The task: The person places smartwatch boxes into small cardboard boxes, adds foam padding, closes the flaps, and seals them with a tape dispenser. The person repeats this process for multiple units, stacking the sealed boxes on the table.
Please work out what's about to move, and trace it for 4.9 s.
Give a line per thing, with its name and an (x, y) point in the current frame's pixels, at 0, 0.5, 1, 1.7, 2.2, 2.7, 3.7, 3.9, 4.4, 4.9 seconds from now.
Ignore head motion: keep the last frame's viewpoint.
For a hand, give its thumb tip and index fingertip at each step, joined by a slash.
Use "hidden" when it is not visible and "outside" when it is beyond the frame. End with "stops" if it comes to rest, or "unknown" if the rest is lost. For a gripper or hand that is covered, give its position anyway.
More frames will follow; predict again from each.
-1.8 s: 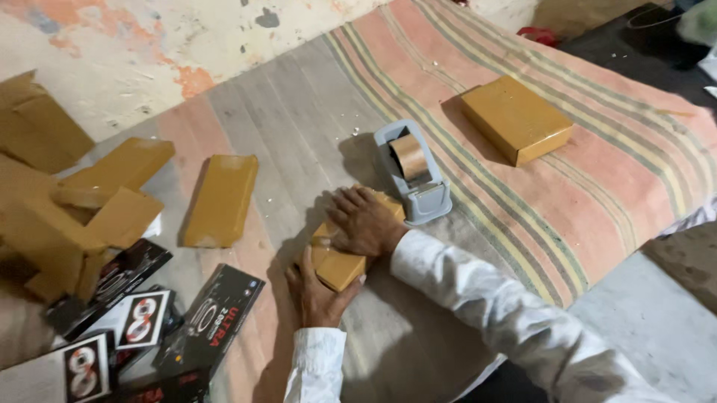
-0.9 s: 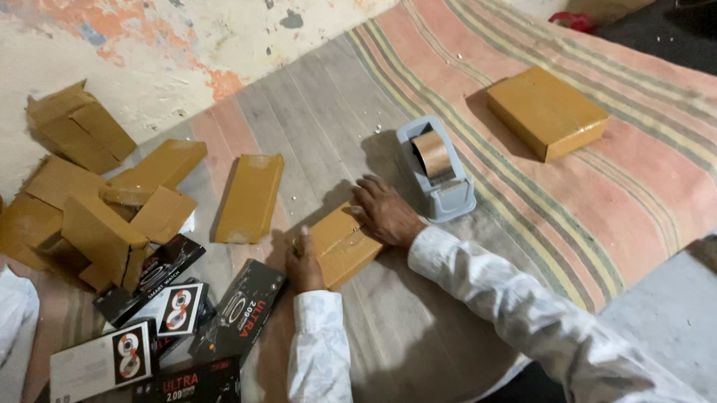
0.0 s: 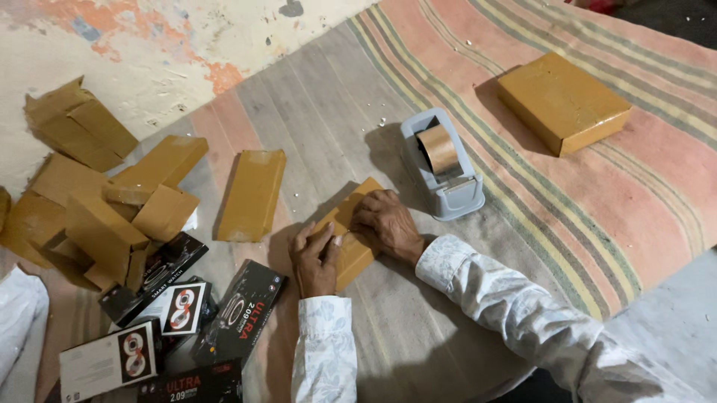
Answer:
brown cardboard box with centre seam: (346, 236) (349, 230) (356, 235) (352, 235) (355, 233) (348, 234) (348, 235) (353, 233) (355, 228) (358, 227)
strip of clear tape: hidden hidden hidden hidden hidden hidden (460, 194) (466, 198) (469, 204) (468, 227)
left hand: (339, 240)/(331, 223) (332, 232)/(326, 220) (331, 234)/(328, 222) (339, 241)/(337, 226) (418, 233)/(356, 207) (439, 203)/(359, 195) (422, 203)/(363, 195) (441, 201)/(367, 191) (472, 194)/(384, 184) (470, 202)/(394, 180)
right hand: (356, 231)/(355, 221) (385, 205)/(386, 188) (387, 209)/(385, 200) (373, 223)/(365, 201) (421, 227)/(415, 196) (462, 165)/(475, 167) (470, 203)/(474, 218) (473, 209)/(477, 224) (476, 214)/(477, 223) (468, 233)/(471, 243)

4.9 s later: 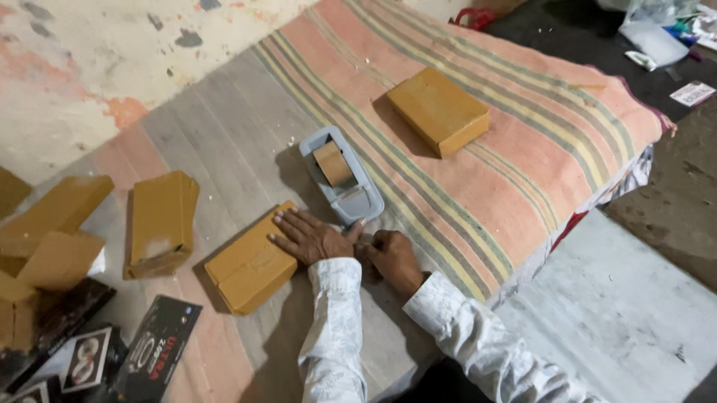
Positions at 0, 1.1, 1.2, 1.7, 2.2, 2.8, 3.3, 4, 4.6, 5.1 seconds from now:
brown cardboard box with centre seam: (257, 260) (256, 268) (254, 270) (239, 273) (244, 270) (252, 265) (255, 270) (249, 264) (254, 268) (266, 251)
strip of clear tape: (364, 241) (241, 264) (242, 266) (229, 269) (244, 260) (238, 263) (232, 269) hidden hidden hidden
left hand: (363, 217)/(289, 207) (320, 235)/(290, 224) (319, 236)/(286, 223) (317, 236)/(278, 220) (311, 239)/(282, 225) (226, 275)/(207, 263) (215, 266)/(192, 259) (232, 270)/(201, 256) (214, 273)/(207, 267) (200, 276)/(207, 266)
right hand: (364, 247)/(369, 255) (240, 264)/(252, 249) (241, 265)/(255, 247) (224, 275)/(240, 253) (239, 266)/(247, 248) (249, 259)/(257, 242) (242, 270)/(261, 255) (247, 267)/(244, 238) (225, 236)/(241, 218) (188, 293)/(189, 255)

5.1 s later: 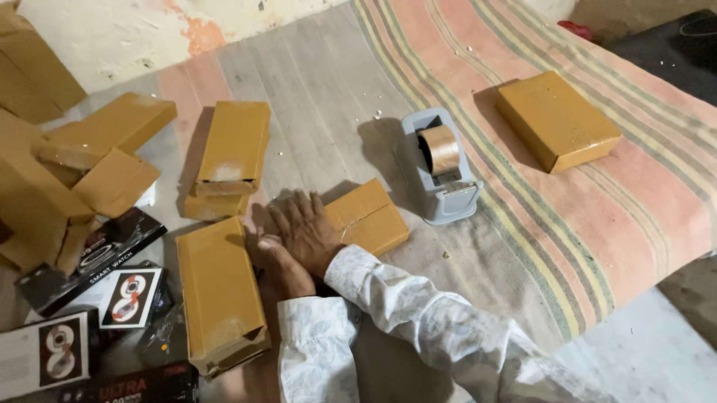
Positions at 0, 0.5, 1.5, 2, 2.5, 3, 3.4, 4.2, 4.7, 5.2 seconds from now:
brown cardboard box with centre seam: (353, 224) (347, 231) (366, 238) (350, 248) (379, 262) (373, 254) (353, 268) (382, 293) (390, 294) (390, 292)
left hand: (284, 230)/(287, 221) (285, 228)/(285, 224) (342, 210)/(328, 216) (297, 211)/(269, 208) (350, 257)/(330, 234) (302, 249)/(295, 242) (295, 251)/(284, 250) (322, 284)/(296, 268) (317, 279)/(288, 257) (314, 281)/(290, 257)
right hand: (266, 244)/(273, 204) (291, 223)/(294, 185) (349, 207)/(377, 193) (372, 185)/(383, 173) (349, 253)/(356, 219) (306, 264)/(317, 251) (365, 210)/(378, 194) (395, 197)/(381, 216) (425, 212)/(393, 219) (423, 212)/(394, 235)

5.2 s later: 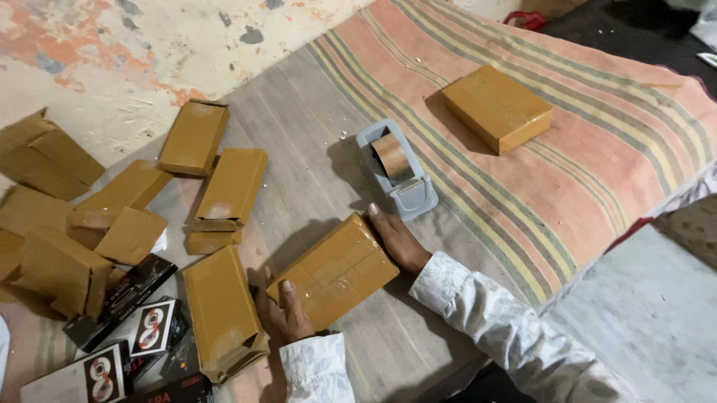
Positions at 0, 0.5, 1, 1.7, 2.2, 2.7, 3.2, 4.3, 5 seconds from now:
brown cardboard box with centre seam: (333, 273) (332, 275) (376, 273) (529, 81) stops
brown cardboard box with end flap: (224, 311) (224, 311) (224, 311) (224, 311) (224, 311) (230, 302) (318, 230) (355, 227) (338, 288)
black Ultra smartwatch box: (183, 356) (183, 356) (183, 356) (183, 356) (183, 356) (183, 356) (213, 306) (371, 309) (446, 259)
left hand: (287, 282)/(269, 268) (298, 284)/(278, 270) (247, 298)/(274, 264) (315, 281)/(310, 275) (300, 284)/(296, 279) (269, 317)/(195, 335) (271, 290)/(210, 269) (360, 266)/(369, 204) (343, 250)/(331, 250)
right hand: (370, 205)/(354, 231) (354, 199)/(348, 228) (409, 249)/(406, 222) (563, 80)/(594, 86) (448, 276)/(445, 270) (411, 291)/(417, 284) (419, 286)/(419, 274) (399, 347)/(386, 286) (454, 307)/(468, 252)

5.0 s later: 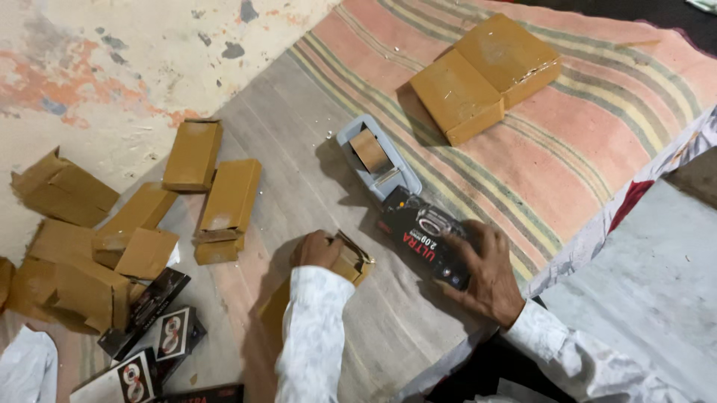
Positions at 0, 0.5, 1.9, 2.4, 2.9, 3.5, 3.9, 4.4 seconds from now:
brown cardboard box with end flap: (336, 274) (326, 303) (342, 317) (335, 327) (331, 299) stops
black Ultra smartwatch box: (428, 237) (434, 234) (426, 248) (383, 271) (330, 297) (319, 286) (316, 293) hidden
left hand: (340, 238)/(331, 239) (328, 256)/(315, 272) (315, 291)/(324, 278) (289, 295)/(316, 280) (241, 304)/(284, 279) (286, 304)/(302, 283) (274, 305)/(264, 278) (284, 299)/(290, 287)
right hand: (441, 282)/(449, 229) (410, 292)/(413, 245) (429, 246)/(435, 229) (390, 286)/(385, 269) (354, 315)/(366, 239) (338, 295)/(317, 270) (339, 273)/(324, 259) (350, 282)/(331, 279)

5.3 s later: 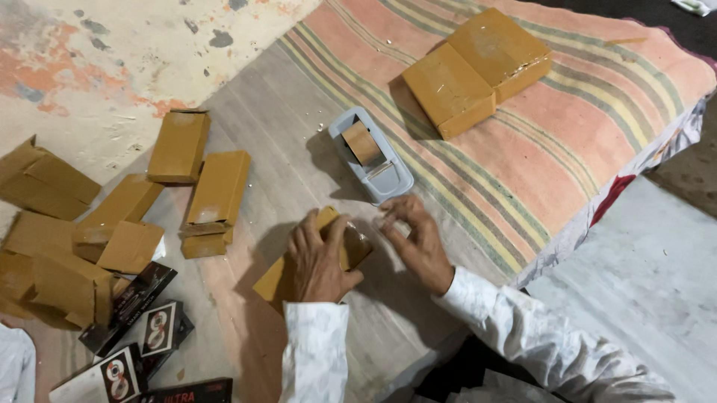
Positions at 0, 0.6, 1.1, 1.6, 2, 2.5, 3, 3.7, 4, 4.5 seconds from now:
brown cardboard box with end flap: (308, 263) (310, 271) (309, 270) (308, 269) (308, 269) (308, 269) (308, 269) (321, 265) (320, 264) (326, 267)
strip of clear tape: hidden hidden (378, 162) (387, 188) (404, 193) (402, 199) (344, 252) (305, 271) (282, 281) (243, 300)
left hand: (359, 278)/(341, 216) (379, 194)/(352, 204) (374, 193)/(354, 210) (369, 195)/(369, 202) (394, 183)/(387, 197) (394, 198)/(387, 214) (338, 265)/(334, 246) (309, 266)/(254, 246) (309, 274)/(249, 257) (277, 293)/(197, 269)
right hand: (378, 225)/(382, 226) (371, 162)/(391, 163) (380, 155)/(389, 157) (399, 187)/(404, 192) (402, 197)/(406, 185) (403, 207)/(412, 190) (356, 238)/(337, 205) (338, 266)/(363, 227) (332, 272)/(344, 221) (339, 262)/(293, 209)

